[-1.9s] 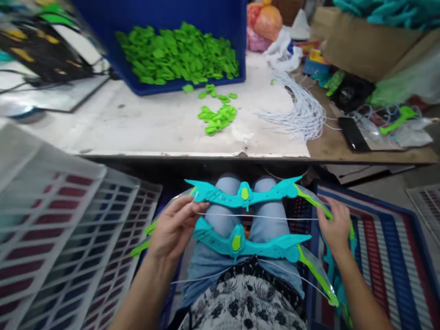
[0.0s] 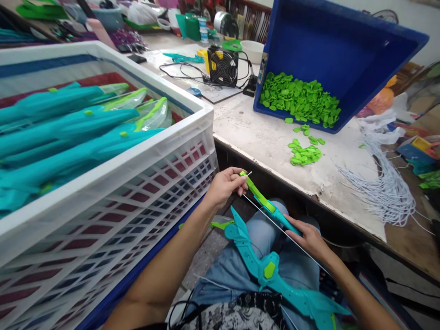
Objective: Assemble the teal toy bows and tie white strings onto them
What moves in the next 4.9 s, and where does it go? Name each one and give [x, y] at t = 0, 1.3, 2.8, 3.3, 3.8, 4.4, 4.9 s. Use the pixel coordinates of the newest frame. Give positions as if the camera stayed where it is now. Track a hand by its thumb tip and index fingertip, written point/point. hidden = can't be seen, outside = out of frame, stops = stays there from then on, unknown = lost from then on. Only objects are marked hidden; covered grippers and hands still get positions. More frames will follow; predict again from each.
teal toy bow with green tips: [300, 234] [285, 234] [304, 248] [305, 249] [303, 251] [309, 247] [308, 248]
white string: [285, 231] [228, 235] hidden hidden hidden [234, 215] [234, 321]
white string: [210, 281] [210, 281] [210, 281] [210, 281] [210, 281] [210, 281] [247, 276]
left hand: [252, 177]/[246, 174] [237, 197]/[241, 196] [235, 181]/[234, 181] [243, 184]/[242, 187] [240, 194]/[240, 193] [198, 232]/[198, 234] [209, 260]/[208, 265]
right hand: [287, 231]/[282, 216] [261, 154]/[261, 156] [237, 181]/[233, 179] [246, 182]/[243, 186] [245, 194]/[241, 198] [249, 197]/[246, 199] [220, 225]/[213, 213]

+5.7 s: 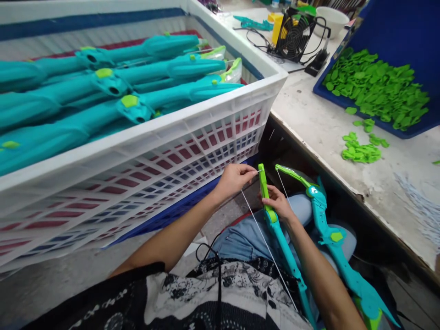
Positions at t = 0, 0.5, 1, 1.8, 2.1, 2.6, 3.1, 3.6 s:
teal toy bow with green tips: [296, 273] [293, 273] [288, 261] [285, 217] [290, 245] [293, 245] [306, 266] [299, 275]
white string: [272, 257] [271, 251] [261, 237] [278, 252] [289, 245] [295, 247] [298, 254] [281, 255]
left hand: [257, 173]/[258, 176] [264, 171]/[258, 167] [265, 169]/[259, 168] [262, 152]/[262, 152] [270, 157]/[265, 160] [270, 156]/[265, 159] [274, 165]/[271, 163] [262, 173]/[263, 178]
right hand: [262, 200]/[262, 187] [266, 185]/[267, 173] [264, 166]/[263, 172] [261, 171]/[257, 173] [272, 162]/[268, 165] [270, 160]/[267, 151] [275, 161]/[269, 165] [264, 173]/[258, 176]

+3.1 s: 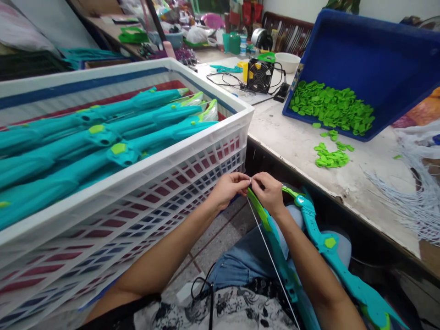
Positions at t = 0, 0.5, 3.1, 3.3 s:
teal toy bow with green tips: [329, 244] [329, 244] outside outside
teal toy bow with green tips: [290, 275] [287, 287] [50, 40] [53, 68]
white string: [274, 262] [261, 267] hidden hidden
left hand: [253, 183]/[251, 182] [244, 192]/[246, 196] outside [14, 78]/[7, 63]
right hand: [253, 179]/[249, 184] [246, 191]/[242, 195] [265, 150]/[260, 142] [207, 131]/[198, 120]

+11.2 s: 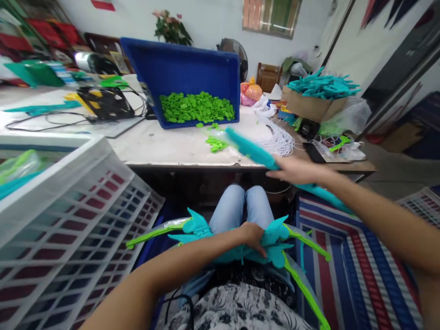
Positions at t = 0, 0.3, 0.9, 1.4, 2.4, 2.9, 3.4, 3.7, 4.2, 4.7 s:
teal toy bow with green tips: [292, 174] [251, 165] [243, 196] [239, 204] [241, 203] [241, 201] [242, 202] [240, 198] stops
bunch of teal toy bows: [234, 246] [233, 236] stops
small green plastic cap: hidden hidden hidden hidden hidden hidden [246, 157] [244, 166] [240, 197] [240, 199]
left hand: [267, 256]/[262, 237] [259, 206]/[256, 194] [245, 199]/[245, 187] [241, 196]/[241, 189] [243, 191]/[243, 188] [241, 192]/[242, 188] [241, 193]/[243, 188] [241, 191]/[241, 195] [243, 189]/[242, 194] [243, 191]/[238, 195]
right hand: [285, 165]/[280, 158] [230, 161]/[229, 146] [261, 187]/[254, 193] [225, 150]/[219, 145] [223, 149]/[222, 150] [222, 143]/[223, 146] [248, 155]/[249, 153] [244, 169]/[242, 167] [240, 199]/[238, 198] [237, 201]/[243, 198]

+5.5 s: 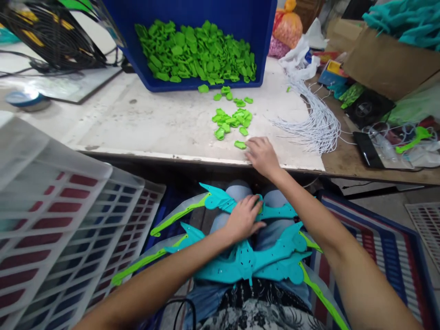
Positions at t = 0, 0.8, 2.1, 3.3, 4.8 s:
teal toy bow with green tips: [257, 208] [264, 200] [263, 201] [257, 198] [255, 195]
white string: hidden hidden hidden [347, 182] [254, 209]
small green plastic cap: [240, 145] [272, 156] [262, 207] [261, 195] [261, 195]
left hand: [262, 219]/[262, 202] [266, 197]/[260, 198] [265, 204]/[260, 196] [295, 219]/[295, 220] unknown
right hand: [246, 153]/[243, 148] [270, 160]/[269, 156] [259, 210]/[263, 190] [356, 236]/[354, 235] [346, 227]/[351, 215]

